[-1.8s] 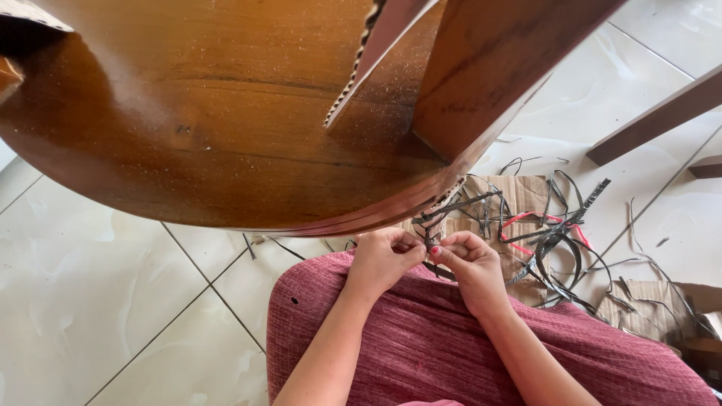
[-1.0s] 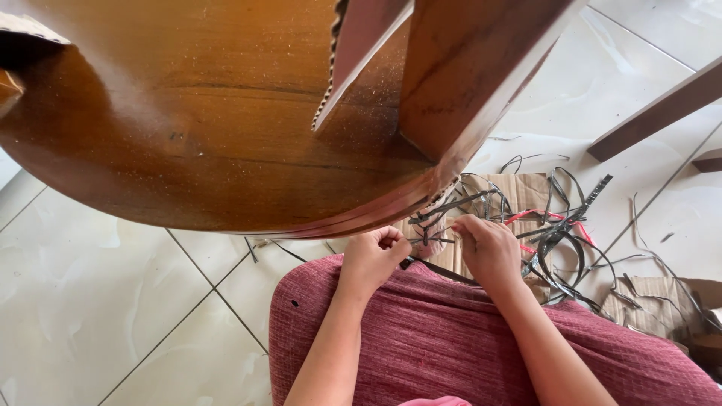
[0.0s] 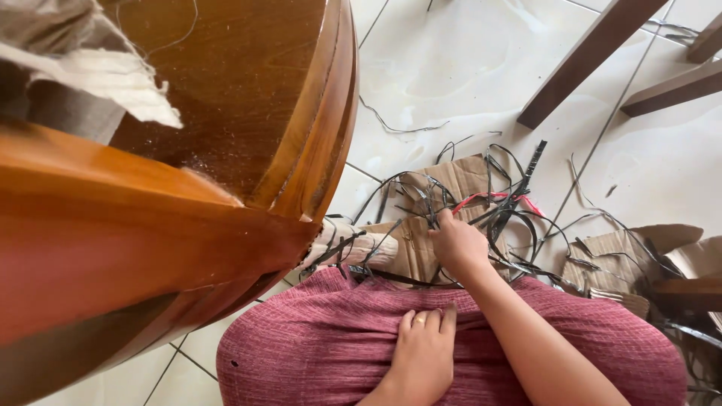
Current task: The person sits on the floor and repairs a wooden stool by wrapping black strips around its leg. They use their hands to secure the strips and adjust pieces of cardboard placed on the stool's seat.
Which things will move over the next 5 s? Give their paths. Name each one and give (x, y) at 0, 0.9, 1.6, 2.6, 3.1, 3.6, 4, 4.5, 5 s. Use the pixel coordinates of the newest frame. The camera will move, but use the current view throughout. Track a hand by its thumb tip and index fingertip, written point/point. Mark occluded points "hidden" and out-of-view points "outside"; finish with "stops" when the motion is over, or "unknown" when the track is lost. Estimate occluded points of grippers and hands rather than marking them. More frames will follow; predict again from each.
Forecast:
thin black plastic strip: (431, 214) (444, 212) (374, 232) (389, 236) (397, 225) (405, 237) (423, 242) (412, 227) (411, 230)
left hand: (448, 351)/(452, 307) (371, 326)/(378, 300) (351, 263)/(347, 258) (389, 234)/(381, 245) (395, 233)/(378, 231) (401, 256)/(394, 254) (406, 252)/(417, 237) (408, 244)/(410, 243) (407, 243)/(411, 243)
right hand: (431, 232)/(445, 229) (449, 224)/(453, 228) (385, 232)/(379, 231) (400, 245)/(405, 231) (400, 237)/(406, 217) (419, 238)/(419, 246) (426, 248)/(421, 253) (427, 231)/(427, 220) (409, 235)/(406, 228)

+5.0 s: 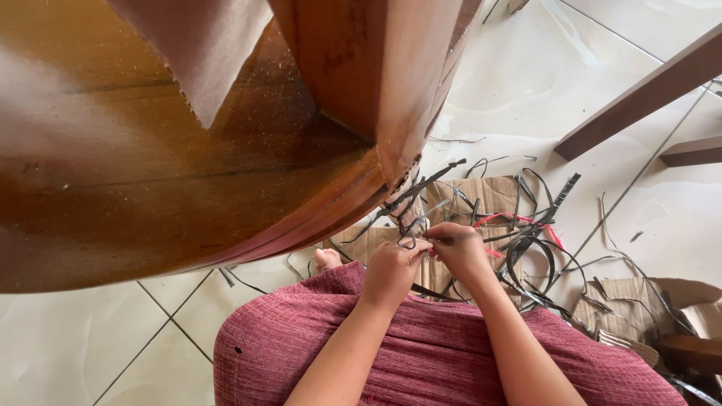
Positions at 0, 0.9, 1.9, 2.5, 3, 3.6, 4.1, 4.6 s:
thin black plastic strip: (434, 239) (426, 244) (425, 244) (428, 234) (406, 248) (417, 231) stops
left hand: (425, 251)/(430, 252) (425, 255)/(428, 258) (429, 259)/(430, 259) (412, 250)/(411, 253) (390, 233)/(396, 241) (385, 231)/(384, 228) (397, 238)/(404, 240) (397, 238)/(405, 241)
right hand: (427, 243)/(426, 236) (426, 240)/(426, 233) (428, 235)/(431, 226) (448, 234)/(449, 227) (406, 262)/(407, 271) (431, 232)/(437, 241) stops

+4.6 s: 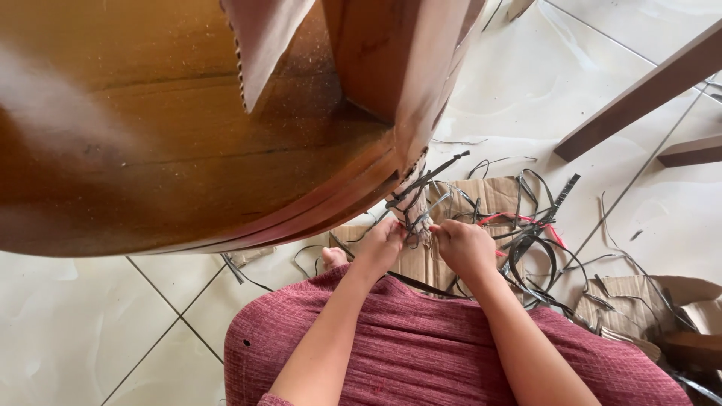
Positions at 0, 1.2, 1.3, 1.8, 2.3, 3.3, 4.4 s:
thin black plastic strip: (420, 231) (422, 248) (419, 249) (425, 248) (426, 240) (419, 239) (424, 235)
left hand: (401, 237)/(408, 240) (424, 241)/(415, 237) (426, 240)/(417, 238) (423, 240)/(414, 241) (430, 245)/(416, 240) (422, 245)/(415, 238) (416, 243)/(413, 240)
right hand: (434, 229)/(442, 240) (428, 266)/(428, 268) (423, 270)/(425, 272) (432, 264)/(434, 265) (448, 248)/(442, 228) (422, 249)/(423, 237) (437, 245)/(429, 223)

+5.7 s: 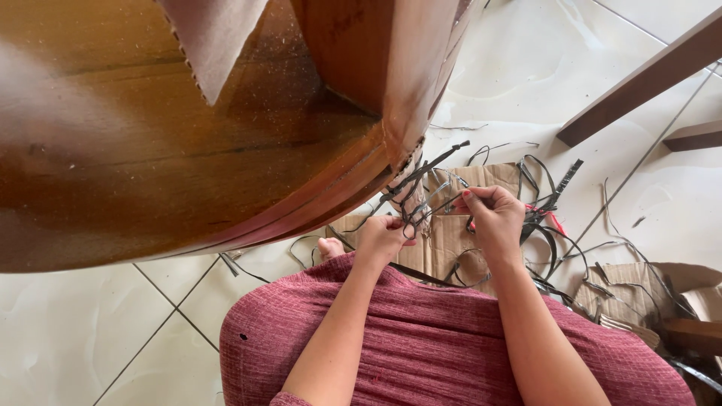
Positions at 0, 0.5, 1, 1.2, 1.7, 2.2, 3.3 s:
left hand: (418, 230)/(414, 233) (418, 232)/(415, 238) (410, 234)/(409, 234) (397, 238)/(398, 227) (363, 269)/(381, 281) (407, 240)/(394, 214) (426, 273)/(401, 267)
right hand: (466, 192)/(467, 193) (466, 182)/(467, 182) (471, 183)/(471, 180) (501, 176)/(500, 171) (509, 227)/(504, 218) (412, 233)/(425, 200) (462, 231)/(446, 216)

